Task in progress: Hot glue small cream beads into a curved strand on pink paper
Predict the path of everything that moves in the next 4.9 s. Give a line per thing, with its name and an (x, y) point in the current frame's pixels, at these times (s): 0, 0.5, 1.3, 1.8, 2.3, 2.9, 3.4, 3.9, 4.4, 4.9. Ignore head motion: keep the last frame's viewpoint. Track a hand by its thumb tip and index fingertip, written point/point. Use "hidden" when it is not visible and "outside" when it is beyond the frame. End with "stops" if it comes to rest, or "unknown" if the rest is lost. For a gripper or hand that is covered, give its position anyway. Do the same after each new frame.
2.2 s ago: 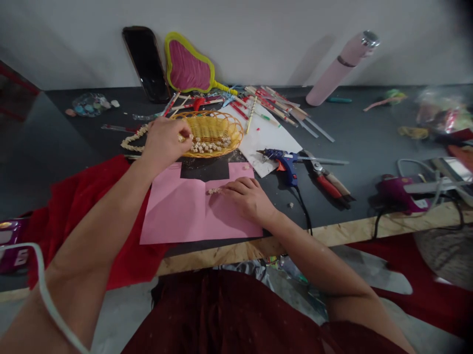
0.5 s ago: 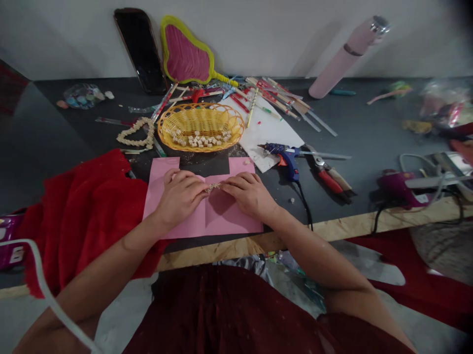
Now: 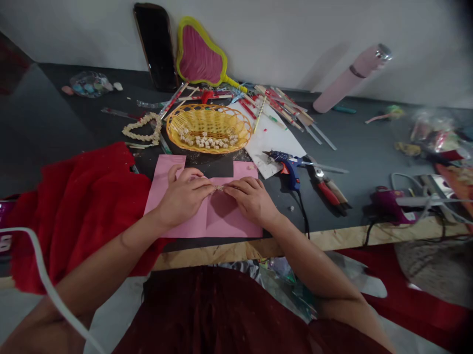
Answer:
left hand: (207, 191)/(216, 190) (211, 191)/(219, 189) (212, 192)/(217, 193) (209, 191)/(221, 187) (201, 184)/(213, 182) (192, 209)/(200, 203) (165, 235)/(172, 215) (152, 237)/(152, 208) (131, 231)/(139, 207) (159, 227)/(176, 212)
right hand: (233, 194)/(222, 189) (234, 194)/(222, 189) (244, 187)/(233, 174) (260, 177)/(249, 168) (262, 176)/(251, 168) (270, 202)/(257, 197) (251, 240)/(246, 234) (254, 239)/(248, 234) (261, 238)/(252, 234) (262, 238)/(251, 234)

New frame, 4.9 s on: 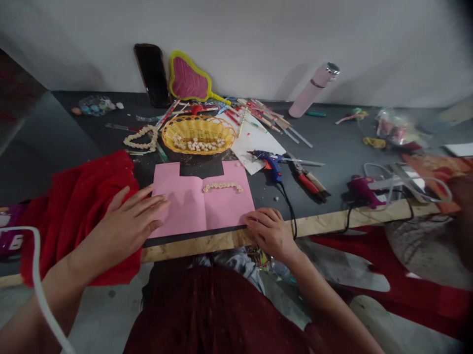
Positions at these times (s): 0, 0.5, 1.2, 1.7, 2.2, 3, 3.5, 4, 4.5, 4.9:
blue hot glue gun: (272, 160) (272, 160) (272, 160) (272, 160) (272, 160) (273, 159) (277, 152) (285, 162) (278, 163) (278, 164)
left hand: (158, 219)/(173, 206) (198, 208)/(207, 191) (199, 209)/(208, 191) (199, 208)/(207, 191) (187, 199)/(195, 189) (168, 192)/(148, 205) (157, 205)/(147, 218) (191, 198)/(192, 186) (207, 190)/(203, 185) (208, 190)/(202, 190)
right hand: (252, 226)/(242, 223) (251, 211)/(240, 206) (233, 194)/(216, 188) (232, 193)/(215, 188) (263, 193)/(251, 183) (272, 171)/(276, 169) (279, 166)/(278, 166) (279, 166)/(276, 167) (273, 166)/(271, 169) (272, 167)/(270, 170)

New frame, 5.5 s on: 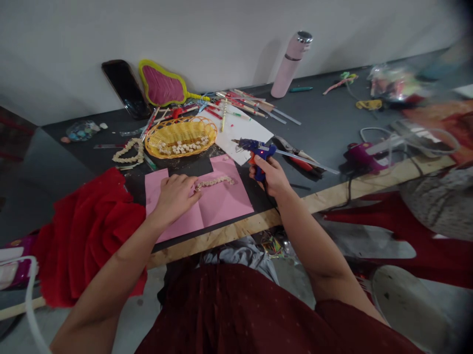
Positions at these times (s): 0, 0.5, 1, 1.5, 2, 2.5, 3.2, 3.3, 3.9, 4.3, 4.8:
blue hot glue gun: (260, 149) (260, 150) (259, 150) (260, 150) (260, 150) (259, 151) (257, 152) (257, 152) (254, 151) (254, 151) (247, 144)
left hand: (201, 192)/(197, 182) (200, 190)/(200, 185) (200, 192)/(197, 186) (199, 191)/(198, 190) (200, 192)/(199, 191) (187, 190)/(190, 184) (187, 208)/(196, 199) (185, 204)/(196, 196) (205, 187)/(208, 181) stops
right hand: (253, 156)/(255, 158) (253, 156)/(255, 158) (253, 155)/(255, 159) (253, 156)/(255, 159) (252, 155)/(254, 159) (252, 157)/(253, 159) (251, 158)/(252, 160) (251, 158)/(252, 160) (249, 158)/(251, 159) (249, 159)/(251, 160) (242, 154)/(243, 157)

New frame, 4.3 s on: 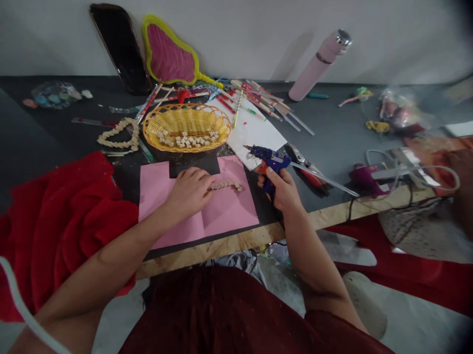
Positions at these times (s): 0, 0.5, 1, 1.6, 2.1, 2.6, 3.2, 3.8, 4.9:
blue hot glue gun: (273, 160) (272, 152) (264, 156) (264, 156) (266, 172) (261, 177) (256, 182) stops
right hand: (266, 168)/(265, 167) (263, 163)/(260, 165) (256, 164)/(254, 166) (256, 164)/(254, 166) (261, 182)/(254, 189) (256, 188)/(249, 194) (253, 194)/(251, 207) (251, 195)/(247, 204) (250, 195)/(250, 207)

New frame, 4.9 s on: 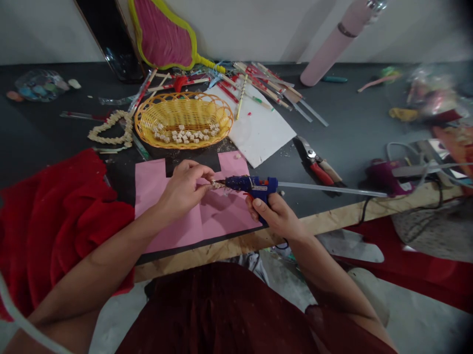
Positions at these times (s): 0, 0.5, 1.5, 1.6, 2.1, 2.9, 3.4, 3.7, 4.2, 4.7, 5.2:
blue hot glue gun: (256, 187) (257, 186) (281, 149) stops
left hand: (206, 184)/(213, 178) (207, 183)/(210, 177) (209, 185)/(215, 186) (211, 186)/(215, 186) (211, 185)/(215, 182) (210, 185)/(218, 174) (210, 186)/(220, 175) (209, 187)/(219, 175) (209, 185)/(219, 174) (209, 186)/(220, 175) (206, 185)/(205, 185)
right hand: (253, 198)/(253, 209) (255, 196)/(251, 204) (275, 163)/(277, 163) (257, 170)/(255, 166) (228, 189)/(219, 177) (225, 188)/(219, 183) (224, 188)/(217, 183) (225, 188)/(217, 183) (225, 187)/(217, 185) (225, 187)/(217, 184) (221, 185)/(215, 183)

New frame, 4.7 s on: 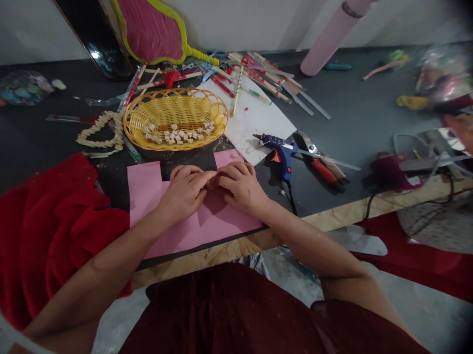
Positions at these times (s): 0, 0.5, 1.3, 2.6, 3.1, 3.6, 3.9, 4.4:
left hand: (205, 188)/(217, 175) (202, 187)/(202, 187) (202, 186)/(205, 186) (204, 192)/(204, 184) (192, 201)/(191, 178) (180, 211)/(179, 187) (198, 198)/(199, 184) (202, 189)/(204, 189)
right hand: (223, 188)/(214, 186) (218, 187)/(211, 184) (216, 187)/(213, 185) (221, 190)/(213, 179) (255, 182)/(247, 175) (233, 225)/(225, 220) stops

